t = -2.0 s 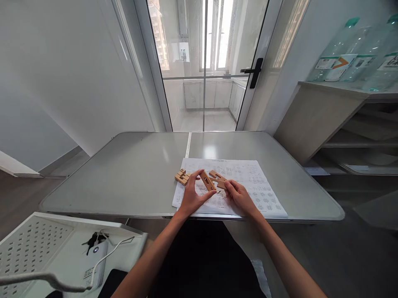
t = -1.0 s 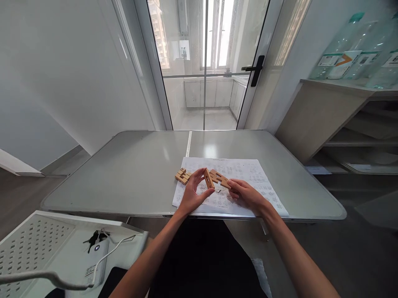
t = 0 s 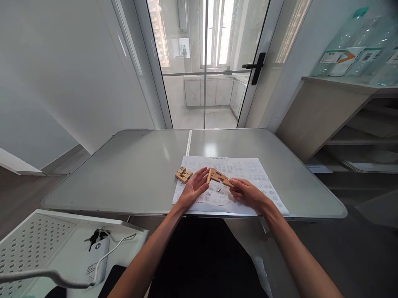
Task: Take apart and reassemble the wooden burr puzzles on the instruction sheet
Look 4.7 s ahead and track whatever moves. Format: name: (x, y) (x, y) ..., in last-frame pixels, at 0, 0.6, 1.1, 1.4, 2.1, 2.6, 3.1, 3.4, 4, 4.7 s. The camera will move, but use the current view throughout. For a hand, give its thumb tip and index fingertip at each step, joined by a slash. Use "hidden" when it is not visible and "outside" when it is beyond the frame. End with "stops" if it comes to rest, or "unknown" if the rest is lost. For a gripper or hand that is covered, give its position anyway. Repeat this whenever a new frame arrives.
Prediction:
dark wooden burr puzzle: (226, 181) (225, 180) (222, 180) (221, 179) (220, 181) (218, 182) (218, 182) (218, 183) (216, 188) (216, 189)
slotted dark wooden puzzle piece: (209, 176) (210, 177) (210, 177) (211, 178) (213, 180) (214, 181) (215, 181) (215, 182) (219, 188) (220, 188)
left hand: (209, 185)/(209, 168) (212, 186)/(212, 170) (213, 188)/(212, 169) (215, 189)/(212, 170) (217, 193)/(214, 170) (218, 194)/(214, 171) (219, 196)/(214, 172) (219, 196)/(214, 171) (222, 202)/(219, 174) (224, 203)/(219, 174)
right hand: (230, 179)/(235, 188) (229, 176)/(232, 186) (229, 177)/(225, 183) (228, 176)/(224, 181) (227, 179)/(223, 183) (227, 179)/(222, 183) (227, 179)/(222, 184) (227, 180)/(223, 185) (223, 182)/(221, 188) (224, 183)/(222, 191)

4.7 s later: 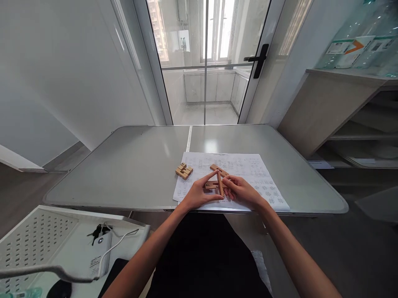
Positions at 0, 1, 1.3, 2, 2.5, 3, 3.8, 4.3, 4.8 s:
dark wooden burr puzzle: (216, 185) (245, 176) (245, 175) (236, 172) (234, 174) (230, 180) (225, 188) (224, 196) (221, 188)
slotted dark wooden puzzle piece: (220, 184) (244, 174) (244, 173) (231, 167) (229, 168) (225, 172) (223, 180) (223, 188) (221, 184)
notched dark wooden puzzle piece: (217, 169) (223, 172) (221, 175) (231, 172) (238, 175) (233, 181) (228, 189) (228, 198) (226, 188)
left hand: (224, 199)/(219, 170) (221, 175)/(220, 167) (220, 178)/(214, 174) (223, 175)/(226, 178) (224, 175)/(226, 173) (220, 178)/(221, 176) (214, 183)/(215, 185) (216, 188)/(217, 190) (212, 180)/(216, 182)
right hand: (224, 179)/(222, 186) (249, 174)/(246, 180) (249, 172)/(245, 179) (241, 176)/(239, 181) (234, 182)/(233, 185) (231, 187)/(231, 194) (226, 196)/(224, 206) (224, 206)/(221, 215) (223, 201)/(219, 209)

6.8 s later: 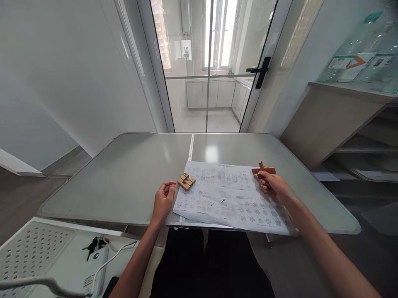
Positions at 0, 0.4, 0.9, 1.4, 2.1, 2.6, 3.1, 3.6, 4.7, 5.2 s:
dark wooden burr puzzle: (263, 170) (262, 171) (257, 177) stops
left hand: (176, 185)/(176, 184) (177, 184)/(177, 185) (177, 183)/(177, 184) (178, 181)/(176, 184) (177, 181)/(175, 184) (178, 184)/(176, 187) (179, 185)/(178, 187) (189, 190)/(181, 177) (189, 189)/(183, 176) (189, 187)/(184, 175)
right hand: (257, 172)/(259, 178) (255, 172)/(257, 180) (248, 185)/(251, 192) (243, 189)/(244, 198) (243, 192)/(244, 202) (244, 196)/(244, 204) (244, 196)/(244, 203) (244, 195)/(245, 200) (244, 194)/(246, 197) (244, 192)/(244, 196)

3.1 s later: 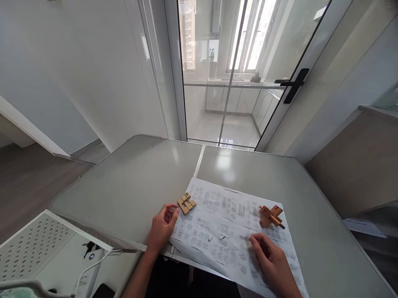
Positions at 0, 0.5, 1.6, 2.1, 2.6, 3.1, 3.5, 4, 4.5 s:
light wooden burr puzzle: (187, 203) (186, 205) (187, 205) (188, 204) (193, 206) (205, 232) (202, 231) stops
left hand: (179, 209)/(178, 209) (189, 214)/(184, 198) (189, 213)/(186, 197) (190, 211)/(187, 197) (197, 210)/(192, 196) (209, 244)/(208, 219) (202, 245)/(200, 218) (201, 248)/(199, 218) (197, 244)/(195, 215)
right hand: (251, 240)/(250, 246) (251, 238)/(252, 242) (251, 237)/(253, 238) (252, 235)/(251, 237) (252, 234)/(252, 237) (238, 235)/(238, 241) (211, 239)/(211, 234) (212, 245)/(214, 234) (215, 239)/(215, 235)

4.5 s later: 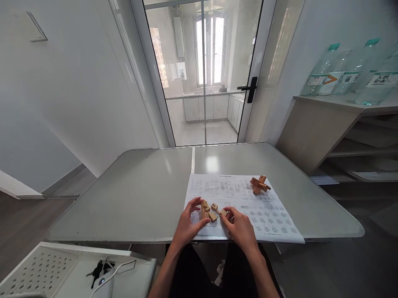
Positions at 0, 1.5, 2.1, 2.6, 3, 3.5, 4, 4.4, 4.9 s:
left hand: (209, 219)/(201, 198) (210, 226)/(204, 200) (211, 228)/(206, 200) (211, 229)/(209, 202) (211, 230)/(208, 203) (211, 233)/(209, 205) (212, 234)/(210, 207) (211, 233)/(208, 203) (208, 222)/(203, 200)
right hand: (223, 215)/(222, 213) (214, 210)/(212, 212) (214, 210)/(214, 214) (215, 211)/(215, 215) (214, 210)/(215, 214) (214, 211)/(216, 216) (214, 212)/(217, 217) (215, 211)/(216, 218) (225, 205)/(224, 210)

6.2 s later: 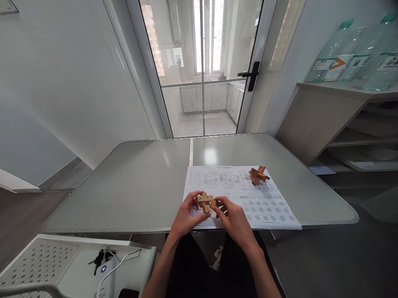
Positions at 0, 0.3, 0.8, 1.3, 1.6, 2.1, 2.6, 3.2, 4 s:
light wooden burr puzzle: (206, 203) (206, 203) (207, 206) (207, 206) (205, 203) (204, 208) (217, 196) (270, 190) (269, 188)
left hand: (210, 215)/(204, 193) (210, 215)/(205, 194) (210, 219)/(207, 198) (212, 217)/(207, 196) (210, 218)/(205, 195) (208, 225)/(206, 198) (208, 216)/(206, 192) (206, 210)/(207, 199) (185, 187)/(182, 180)
right hand: (214, 206)/(212, 202) (215, 207)/(213, 204) (216, 208)/(211, 204) (212, 208)/(209, 204) (214, 205)/(211, 199) (212, 204)/(215, 219) (225, 192)/(223, 208) (269, 189)/(266, 201) (247, 192)/(249, 206)

